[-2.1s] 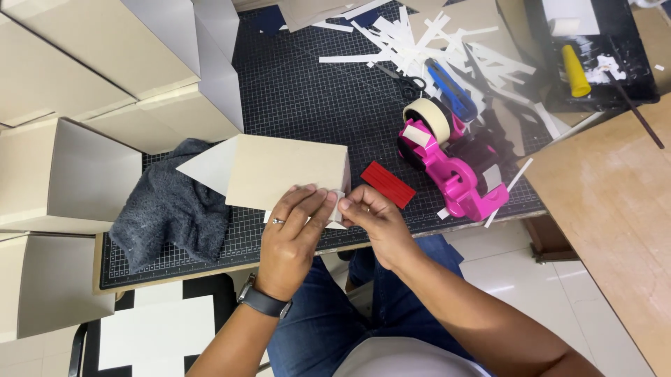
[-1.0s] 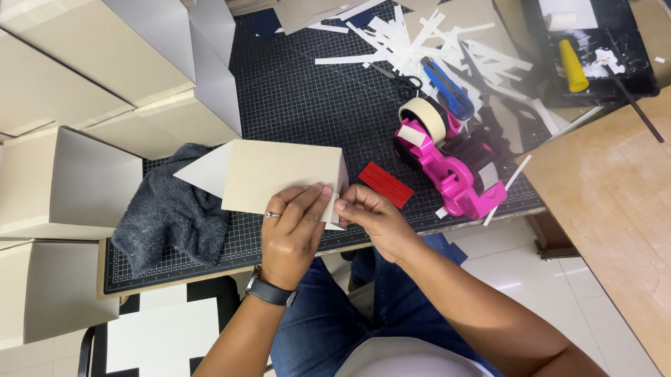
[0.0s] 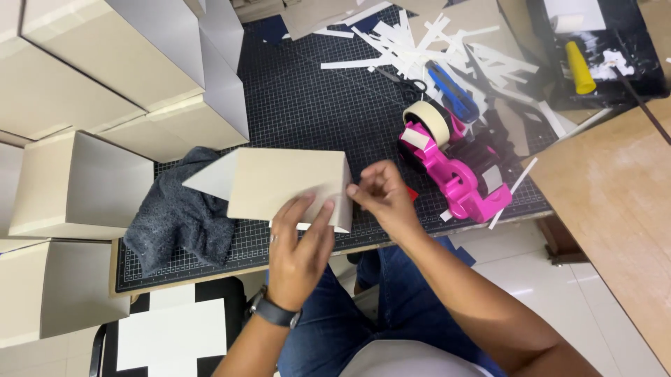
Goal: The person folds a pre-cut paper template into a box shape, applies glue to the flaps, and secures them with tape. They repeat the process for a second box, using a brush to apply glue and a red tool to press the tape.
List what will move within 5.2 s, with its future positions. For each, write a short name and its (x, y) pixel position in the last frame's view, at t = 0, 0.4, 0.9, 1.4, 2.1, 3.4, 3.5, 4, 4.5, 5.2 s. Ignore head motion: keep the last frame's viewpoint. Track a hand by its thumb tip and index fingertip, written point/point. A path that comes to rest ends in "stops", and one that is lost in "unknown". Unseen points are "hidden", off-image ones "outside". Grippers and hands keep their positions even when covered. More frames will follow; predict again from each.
beige cardboard box template: (287, 186) (285, 190) (278, 198) (277, 196) (278, 195) (277, 191) stops
piece of masking tape: (337, 213) (331, 218) (315, 237) (315, 236) (315, 235) hidden hidden hidden hidden hidden
left hand: (326, 219)/(332, 202) (360, 230)/(327, 200) (342, 215)/(331, 208) (340, 214)/(334, 212) (339, 219)/(334, 216) (334, 212)/(330, 208) (333, 210)/(330, 208) (329, 209)/(337, 196) stops
right hand: (350, 189)/(365, 175) (343, 191)/(330, 171) (335, 205)/(324, 196) (337, 201)/(326, 200) (340, 197)/(328, 198) (337, 200)/(324, 187) (336, 200)/(324, 182) (342, 186)/(336, 182) (459, 138)/(461, 124) (489, 120)/(482, 132)

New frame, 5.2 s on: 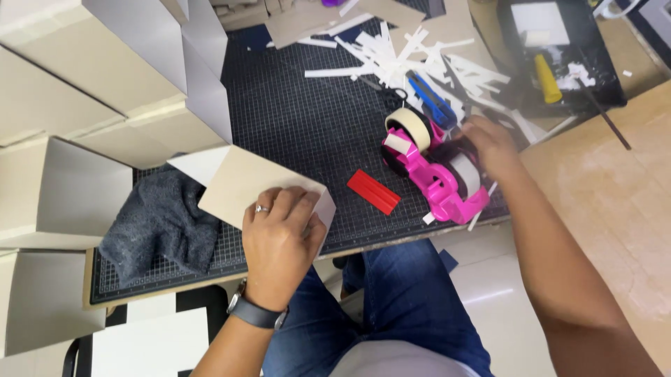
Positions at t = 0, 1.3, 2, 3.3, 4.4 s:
left hand: (314, 214)/(319, 194) (309, 212)/(304, 177) (311, 211)/(311, 178) (314, 208)/(309, 213) (309, 219)/(307, 217)
right hand: (464, 124)/(459, 135) (339, 208)/(332, 200) (335, 206)/(326, 197) (324, 199)/(324, 204) (315, 220)/(324, 188)

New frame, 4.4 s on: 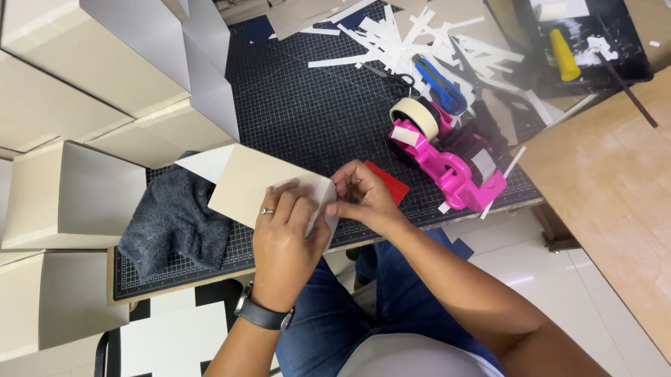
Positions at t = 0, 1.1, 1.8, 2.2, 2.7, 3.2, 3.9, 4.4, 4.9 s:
beige cardboard box template: (270, 192) (274, 196) (268, 194) (267, 193) (266, 192) (267, 191) (268, 192) (266, 195) (261, 203)
red plastic squeegee: (389, 184) (389, 184) (389, 184) (389, 184) (389, 184) (389, 184) (389, 184) (371, 178) (378, 183)
piece of masking tape: (483, 163) hidden (470, 156) (325, 214) (322, 212) (323, 213) (322, 211) hidden hidden
left hand: (318, 212)/(315, 210) (305, 216)/(315, 208) (291, 223)/(307, 206) (289, 215)/(302, 195) (303, 214)/(303, 195) (315, 207)/(305, 191) (322, 209)/(311, 190) (340, 212)/(313, 189) (326, 264)/(284, 233)
right hand: (324, 212)/(333, 180) (480, 147)/(483, 150) (487, 158)/(484, 159) (348, 221)/(337, 212) (345, 218)/(333, 212) (345, 218)/(333, 212) (351, 209)/(333, 210) (370, 198)/(373, 181) (388, 200)/(382, 174)

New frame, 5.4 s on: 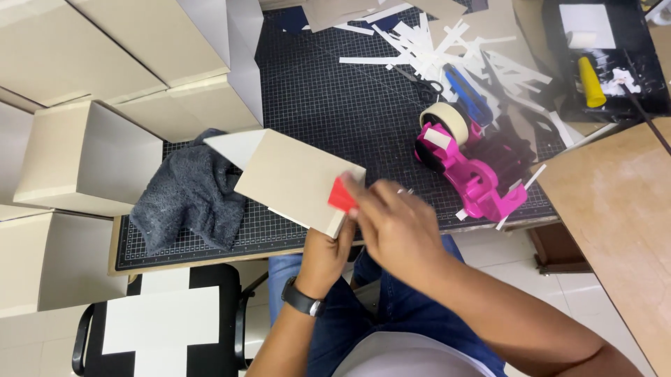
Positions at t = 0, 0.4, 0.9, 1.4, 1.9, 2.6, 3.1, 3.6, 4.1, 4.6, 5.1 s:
beige cardboard box template: (299, 181) (300, 181) (298, 184) (299, 183) (298, 183) (295, 185) (291, 183) (298, 177) (298, 169) (313, 168) (323, 175)
red plastic squeegee: (342, 195) (329, 235) (380, 165) (368, 196) (349, 232) (357, 202) (351, 182) (368, 163) (342, 189) (409, 187) (421, 192)
left hand: (360, 209)/(363, 195) (356, 220)/(355, 213) (362, 216)/(357, 207) (349, 246)/(351, 230) (345, 244)/(355, 230) (348, 241)/(349, 246) (338, 238)/(345, 231) (344, 229)/(352, 217) (339, 223)/(351, 207) (353, 224)/(364, 205) (383, 231)/(385, 200)
right hand: (358, 209)/(341, 183) (342, 241)/(324, 220) (381, 176)/(375, 142) (369, 201)/(370, 180) (353, 231)/(352, 222) (363, 203)/(365, 193) (363, 187)/(362, 171) (373, 175)/(372, 160) (350, 195)/(346, 178) (419, 205)/(419, 173) (383, 229)/(387, 179)

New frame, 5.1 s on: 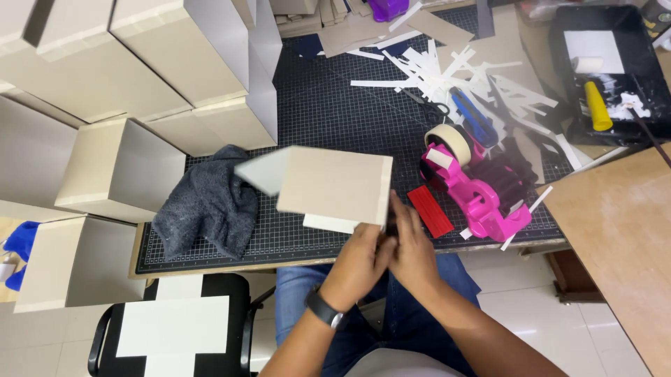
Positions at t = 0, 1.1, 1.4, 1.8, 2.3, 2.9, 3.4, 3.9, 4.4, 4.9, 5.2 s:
beige cardboard box template: (332, 187) (343, 177) (333, 183) (328, 185) (327, 184) (326, 184) (322, 184) (314, 186) stops
long thin glue brush: (652, 139) (652, 139) (652, 139) (652, 139) outside outside outside (540, 208) (458, 263) (456, 234) (462, 213)
left hand: (387, 243)/(390, 213) (389, 246)/(402, 167) (399, 210)/(389, 187) (382, 163)/(370, 167) (378, 156)/(358, 167) (383, 153)/(367, 160) (387, 151)/(377, 159) (386, 143)/(358, 164) (388, 139)/(382, 164) (387, 136)/(384, 161) (386, 125)/(372, 167)
right hand: (389, 242)/(394, 193) (379, 252)/(374, 248) (395, 216)/(407, 192) outside outside outside outside (535, 199)/(492, 203) (438, 255)/(424, 246) (440, 227)/(431, 220) (452, 208)/(433, 201)

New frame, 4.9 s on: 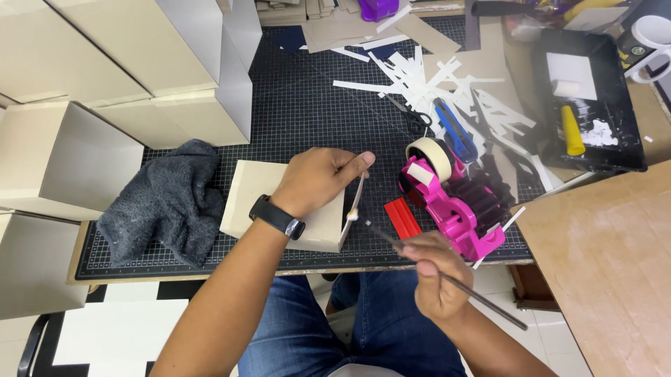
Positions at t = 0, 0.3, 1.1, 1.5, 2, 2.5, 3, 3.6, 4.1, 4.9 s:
beige cardboard box template: (287, 205) (288, 205) (289, 207) (291, 204) (292, 206) (293, 205) (294, 206) (293, 206) (294, 208) (301, 210)
long thin glue brush: (438, 272) (445, 246) (454, 214) (458, 222) (462, 215) (463, 219) (467, 233) (468, 213) outside (598, 177)
left hand: (371, 157)/(365, 180) (371, 146)/(353, 187) (364, 144)/(367, 186) (363, 137)/(369, 179) (364, 137)/(367, 177) (363, 137)/(368, 181) (365, 137)/(368, 179) (364, 139)/(369, 180) (373, 170)/(372, 203) (388, 204)/(412, 174)
right hand: (421, 263)/(412, 254) (434, 240)/(414, 229) (454, 222)/(427, 215) (437, 218)/(417, 210) (441, 211)/(419, 204) (439, 211)/(419, 206) (447, 232)/(420, 228) (450, 208)/(427, 205) outside/(659, 172) (390, 271)/(412, 186)

